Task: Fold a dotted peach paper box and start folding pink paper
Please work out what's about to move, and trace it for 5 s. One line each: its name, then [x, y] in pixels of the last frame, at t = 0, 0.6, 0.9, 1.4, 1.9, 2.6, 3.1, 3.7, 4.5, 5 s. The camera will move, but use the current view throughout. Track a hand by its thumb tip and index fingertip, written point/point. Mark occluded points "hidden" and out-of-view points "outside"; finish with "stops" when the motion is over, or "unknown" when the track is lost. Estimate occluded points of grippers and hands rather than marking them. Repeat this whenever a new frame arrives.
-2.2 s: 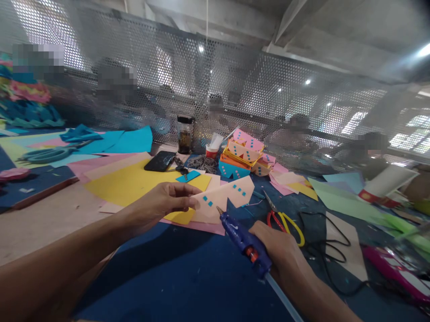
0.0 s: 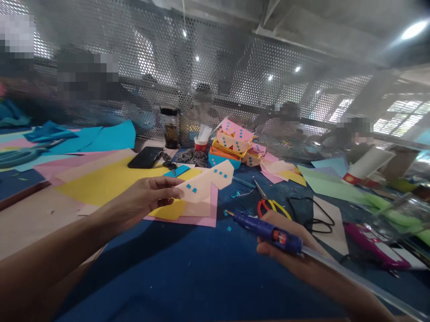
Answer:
peach paper strip with blue dots: [205, 182] [209, 188] stops
blue hot glue gun: [269, 233] [237, 233] [234, 235] [234, 237] [233, 237] [234, 239] [234, 238] stops
left hand: [183, 190]/[183, 185] [187, 195]/[189, 190] [187, 197]/[190, 191] stops
right hand: [254, 244]/[262, 243] [245, 232]/[235, 229] [245, 233]/[234, 230] [247, 229]/[235, 229] [244, 230]/[234, 227] [241, 232]/[233, 231] [246, 230]/[234, 231] [245, 232]/[236, 229] stops

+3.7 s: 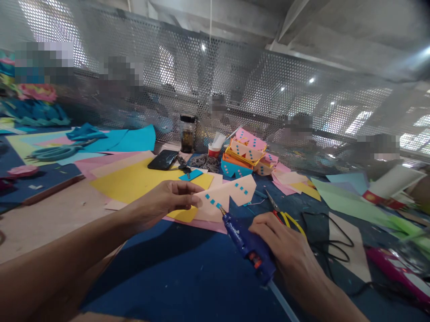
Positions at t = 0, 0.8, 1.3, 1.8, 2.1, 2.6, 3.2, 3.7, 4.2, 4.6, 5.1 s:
blue hot glue gun: [250, 245] [249, 243] [248, 244] [248, 246] [246, 247] [247, 246] [275, 231] [280, 235] [282, 234] [268, 230] [263, 230]
left hand: [204, 201]/[206, 197] [204, 201]/[206, 196] [204, 203]/[207, 197] [203, 203]/[207, 197] [204, 202]/[207, 197] [204, 203]/[206, 196] [200, 195]/[201, 189] [199, 196]/[201, 189] [201, 200]/[204, 194] stops
right hand: [258, 242]/[249, 238] [256, 240]/[249, 235] [256, 240]/[248, 235] [256, 243]/[248, 237] [254, 243]/[246, 238] [256, 244]/[247, 238] [279, 233]/[272, 222] [295, 254]/[285, 232] [288, 248]/[282, 228] [278, 244]/[269, 224] [273, 240]/[265, 221]

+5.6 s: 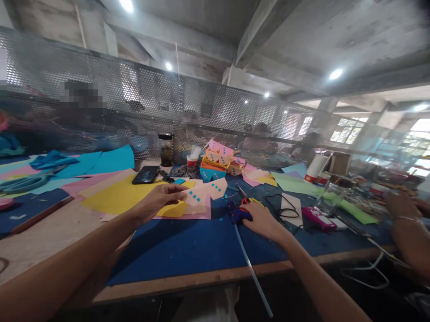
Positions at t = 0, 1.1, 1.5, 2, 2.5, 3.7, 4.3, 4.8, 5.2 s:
blue hot glue gun: [237, 213] hidden hidden hidden [260, 189] stops

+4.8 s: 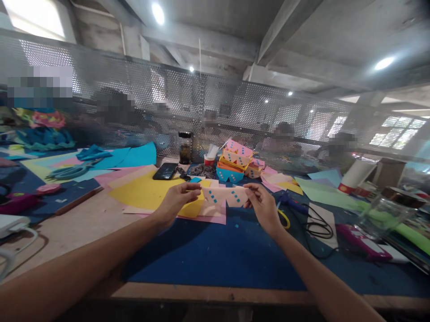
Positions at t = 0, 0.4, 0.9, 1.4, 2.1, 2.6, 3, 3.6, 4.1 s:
peach paper strip with blue dots: [226, 196] [225, 197] [222, 199] [222, 198] [222, 198] [224, 208] stops
left hand: [203, 191]/[202, 188] [204, 191]/[204, 188] [205, 192]/[203, 192] [205, 191]/[203, 191] [204, 192]/[203, 192] [207, 196]/[207, 195] [207, 197]/[208, 196] stops
right hand: [247, 189]/[244, 188] [246, 189]/[243, 189] [242, 192]/[243, 194] [243, 192]/[244, 195] [244, 193]/[244, 196] [225, 190]/[223, 197] [224, 196]/[223, 203] [223, 199]/[222, 200] [220, 199]/[222, 200]

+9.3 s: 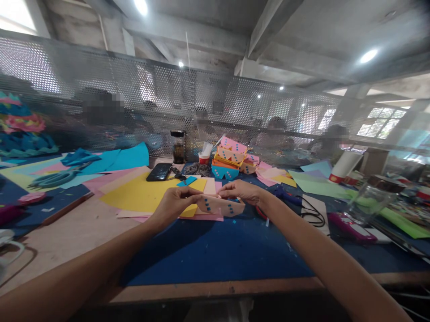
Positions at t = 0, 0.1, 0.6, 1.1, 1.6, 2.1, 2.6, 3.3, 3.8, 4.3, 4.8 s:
peach paper strip with blue dots: [220, 206] [220, 206] [219, 206] [220, 206] [219, 203] [220, 207] [218, 214] [211, 220] [214, 227] [213, 238] [214, 237]
left hand: [204, 197]/[204, 196] [204, 197]/[204, 196] [204, 197]/[204, 197] [203, 197]/[203, 196] [203, 197]/[204, 196] [205, 199]/[203, 199] [205, 197]/[207, 200] [204, 201]/[200, 207] stops
right hand: [217, 196]/[216, 198] [217, 197]/[216, 198] [217, 198]/[216, 199] [217, 198]/[215, 197] [220, 193]/[217, 196] [219, 195]/[217, 197] [215, 198]/[213, 200] [205, 198]/[205, 200] stops

